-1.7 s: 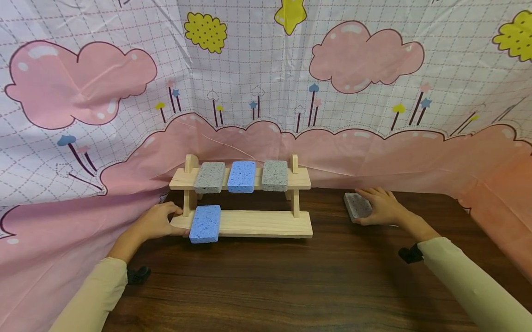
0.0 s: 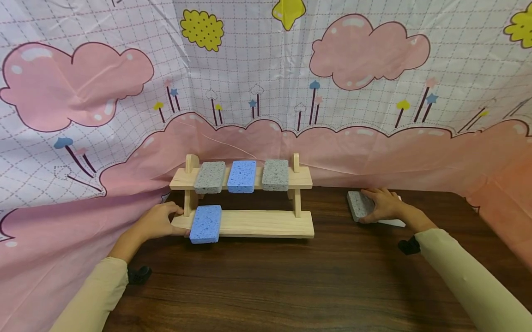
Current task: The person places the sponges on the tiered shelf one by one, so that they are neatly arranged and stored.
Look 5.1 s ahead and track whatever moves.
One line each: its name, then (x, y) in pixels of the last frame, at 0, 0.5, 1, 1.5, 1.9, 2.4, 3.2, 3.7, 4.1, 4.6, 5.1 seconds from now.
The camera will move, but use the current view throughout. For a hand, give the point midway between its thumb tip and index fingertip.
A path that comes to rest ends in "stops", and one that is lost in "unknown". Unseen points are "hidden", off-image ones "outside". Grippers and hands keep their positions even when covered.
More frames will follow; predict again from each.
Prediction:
gray speckled sponge: (362, 206) (361, 208) (361, 210) (360, 210) (355, 210) (350, 209) (342, 210) (340, 209) (337, 212) (332, 215) (327, 219)
right hand: (361, 205) (360, 208) (360, 209) (358, 209) (355, 209) (349, 208) (342, 209) (339, 209) (336, 211) (331, 214) (326, 218)

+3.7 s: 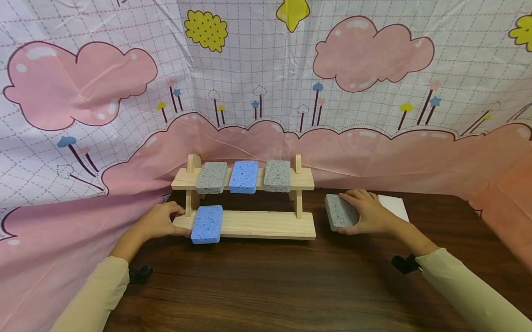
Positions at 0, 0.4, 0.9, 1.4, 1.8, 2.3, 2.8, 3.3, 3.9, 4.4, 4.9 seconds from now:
gray speckled sponge: (342, 211) (338, 213) (333, 216) (328, 221) (324, 226) (312, 229) (297, 233) (288, 233) (275, 234) (266, 234) (259, 232)
right hand: (341, 211) (337, 212) (333, 216) (328, 220) (323, 225) (310, 229) (297, 232) (287, 232) (275, 233) (267, 232) (260, 231)

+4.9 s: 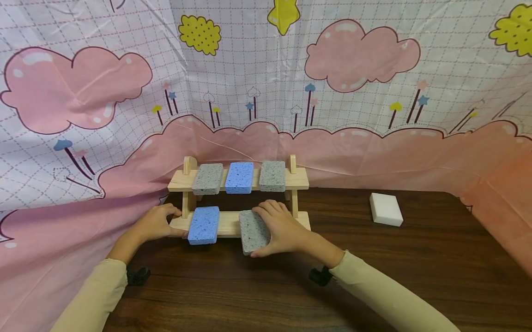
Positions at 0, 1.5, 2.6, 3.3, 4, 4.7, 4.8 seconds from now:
gray speckled sponge: (255, 231) (241, 227) (235, 225) stops
right hand: (256, 230) (241, 226) (237, 224) (235, 223) (235, 223) (240, 222) (243, 222)

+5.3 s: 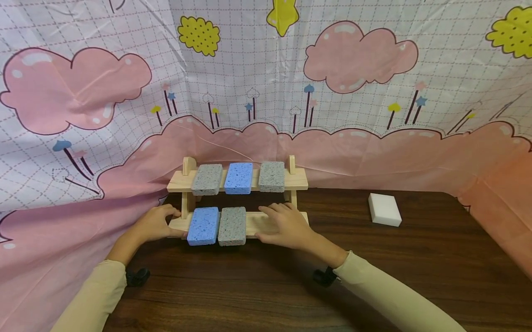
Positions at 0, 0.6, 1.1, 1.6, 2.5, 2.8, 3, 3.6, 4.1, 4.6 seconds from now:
right hand: (261, 220) (288, 215) (314, 211) (334, 209) (363, 209) (368, 209) (371, 207) (376, 204) stops

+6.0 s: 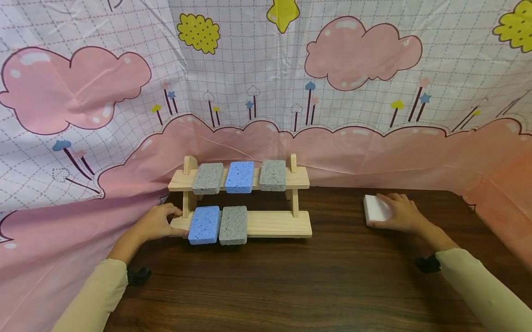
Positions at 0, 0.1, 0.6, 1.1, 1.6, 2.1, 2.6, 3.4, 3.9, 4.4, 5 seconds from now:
white sponge: (380, 211) (378, 211) (371, 212) (363, 213) (352, 214) (346, 216) (335, 217) (319, 222) (306, 226) (293, 224) (284, 223)
right hand: (374, 208) (373, 208) (367, 210) (359, 212) (349, 213) (342, 213) (332, 216) (316, 221) (303, 224) (291, 224) (283, 222)

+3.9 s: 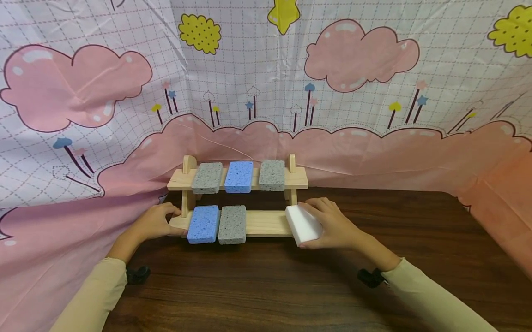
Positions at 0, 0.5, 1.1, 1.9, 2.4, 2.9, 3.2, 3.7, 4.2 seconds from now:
white sponge: (305, 225) (292, 224) (283, 223) (277, 222) (274, 222) (272, 223) (271, 223) stops
right hand: (302, 223) (290, 223) (282, 222) (275, 220) (272, 220) (271, 221) (269, 221) stops

